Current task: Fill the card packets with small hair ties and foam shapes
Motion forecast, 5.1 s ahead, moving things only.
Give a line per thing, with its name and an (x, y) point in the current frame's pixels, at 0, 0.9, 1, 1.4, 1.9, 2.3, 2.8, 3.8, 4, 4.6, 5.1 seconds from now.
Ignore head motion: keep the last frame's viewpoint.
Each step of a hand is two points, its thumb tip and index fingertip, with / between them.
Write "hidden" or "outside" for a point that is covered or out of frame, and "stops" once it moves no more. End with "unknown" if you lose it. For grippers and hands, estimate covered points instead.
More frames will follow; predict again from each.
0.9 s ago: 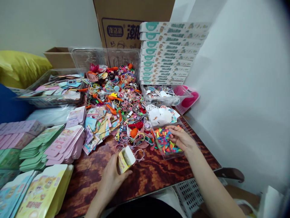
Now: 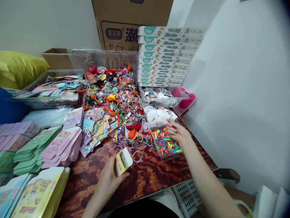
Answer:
yellow card packet: (123, 162) (123, 162) (123, 162) (124, 159) (121, 161) (121, 160) (120, 160) (113, 158) (113, 159) (120, 161) (122, 171)
white sticker card: hidden (166, 117) (167, 115) (140, 138) (126, 154) (122, 157) hidden hidden hidden hidden hidden
left hand: (126, 170)/(120, 154) (124, 172)/(119, 154) (123, 172)/(119, 154) (126, 170)/(120, 154) (124, 169)/(118, 154) (123, 170)/(117, 155) (123, 169)/(116, 154) (116, 163)/(109, 151) (117, 163)/(109, 150) (119, 168)/(112, 151) (119, 169)/(118, 160)
right hand: (167, 121)/(168, 121) (166, 113)/(169, 113) (168, 111)/(171, 112) (143, 131)/(149, 133) (125, 147)/(129, 151) (117, 147)/(123, 152) (115, 140)/(115, 149) (117, 165)/(112, 162) (117, 164)/(111, 161) (126, 153)/(125, 144) (126, 156)/(125, 155)

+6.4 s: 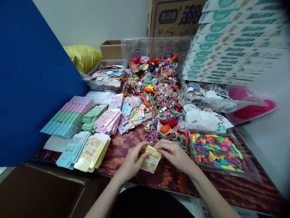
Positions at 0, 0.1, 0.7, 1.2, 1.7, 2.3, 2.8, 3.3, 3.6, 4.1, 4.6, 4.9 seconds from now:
yellow card packet: (151, 159) (150, 161) (143, 160) (146, 162) (142, 154) (109, 148) stops
left hand: (149, 154)/(150, 145) (147, 153)/(149, 144) (142, 151)/(146, 142) (143, 152)/(146, 141) (136, 146)/(139, 140) (122, 138)/(126, 129) (128, 123)/(127, 116) (130, 127)/(131, 122) (101, 130)/(103, 127) (114, 128)/(116, 127) (87, 144)/(91, 141) (87, 148)/(85, 145)
right hand: (156, 149)/(152, 152) (155, 148)/(151, 152) (148, 148)/(144, 148) (148, 148)/(146, 151) (146, 147)/(142, 140) (140, 153)/(137, 152) (142, 155)/(137, 154) (140, 156)/(135, 155) (140, 157)/(136, 156) (140, 156)/(136, 154) stops

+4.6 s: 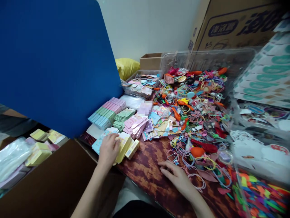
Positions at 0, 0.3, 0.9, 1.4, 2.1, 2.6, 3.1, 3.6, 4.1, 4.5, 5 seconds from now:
yellow card packet: (121, 144) (121, 144) (121, 144) (121, 143) (182, 163) (176, 169) (184, 175) (195, 174) (193, 183) (191, 185) (190, 190)
left hand: (118, 138)/(120, 137) (116, 142)/(115, 138) (124, 148)/(119, 140) (121, 144)/(120, 145) (168, 166)/(165, 148) (177, 185)/(181, 170) (180, 175)/(180, 176) (176, 170)/(174, 151) (176, 177)/(178, 167) (174, 177)/(174, 160) (173, 182)/(178, 163)
right hand: (161, 168)/(157, 165) (162, 168)/(158, 165) (162, 167)/(157, 163) (162, 166)/(158, 163) (180, 157)/(175, 151) (172, 167)/(169, 155) (181, 168)/(181, 173) (193, 167)/(195, 161) (191, 170)/(189, 169) (190, 173)/(190, 175) (184, 171)/(186, 174)

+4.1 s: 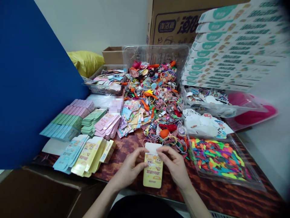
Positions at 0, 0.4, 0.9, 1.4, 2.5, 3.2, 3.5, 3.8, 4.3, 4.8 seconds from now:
yellow card packet: (153, 167) (152, 170) (152, 174) (149, 172) (143, 153) (135, 153) (137, 156) (136, 157) stops
left hand: (148, 163)/(149, 154) (147, 164)/(145, 149) (147, 168)/(149, 150) (145, 164)/(145, 147) (149, 161)/(141, 139) (140, 163)/(133, 148) (139, 170)/(136, 149) (135, 171)/(132, 153) (134, 174)/(130, 156) (135, 172)/(132, 154)
right hand: (158, 152)/(157, 152) (158, 155)/(158, 157) (153, 156)/(156, 158) (155, 155)/(151, 155) (147, 150)/(147, 149) (137, 150)/(138, 138) (137, 152)/(136, 144) (134, 132)/(132, 132) (130, 128)/(130, 123) (129, 127)/(128, 125)

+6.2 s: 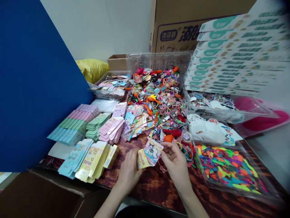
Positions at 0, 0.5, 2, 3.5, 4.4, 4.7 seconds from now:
yellow card packet: (144, 159) (144, 158) (139, 158) (141, 158) (142, 156) (142, 154)
small hair tie: hidden hidden (168, 138) (163, 149) (144, 148) (142, 153)
left hand: (140, 168)/(141, 151) (142, 167)/(141, 152) (140, 169)/(135, 152) (142, 169)/(138, 150) (146, 164)/(143, 147) (142, 161)/(140, 145)
right hand: (160, 150)/(160, 145) (159, 148)/(161, 150) (169, 131)/(172, 135) (161, 145)/(165, 148) (148, 146)/(145, 149) (148, 152)/(142, 155)

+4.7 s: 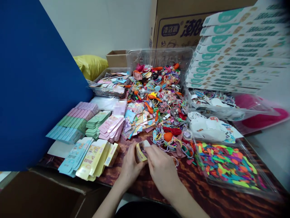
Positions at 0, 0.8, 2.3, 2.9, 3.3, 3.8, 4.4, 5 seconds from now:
small hair tie: (144, 151) (145, 151) (146, 156) (144, 156) stops
orange foam shapes: hidden hidden hidden hidden hidden (210, 148) (222, 150) (217, 138)
right hand: (149, 150)/(144, 153) (149, 146)/(144, 146) (207, 147)/(204, 147) (214, 146)/(213, 148) (212, 147)/(209, 145) (202, 145)/(210, 152) (225, 147)/(221, 143) (207, 136)/(211, 136)

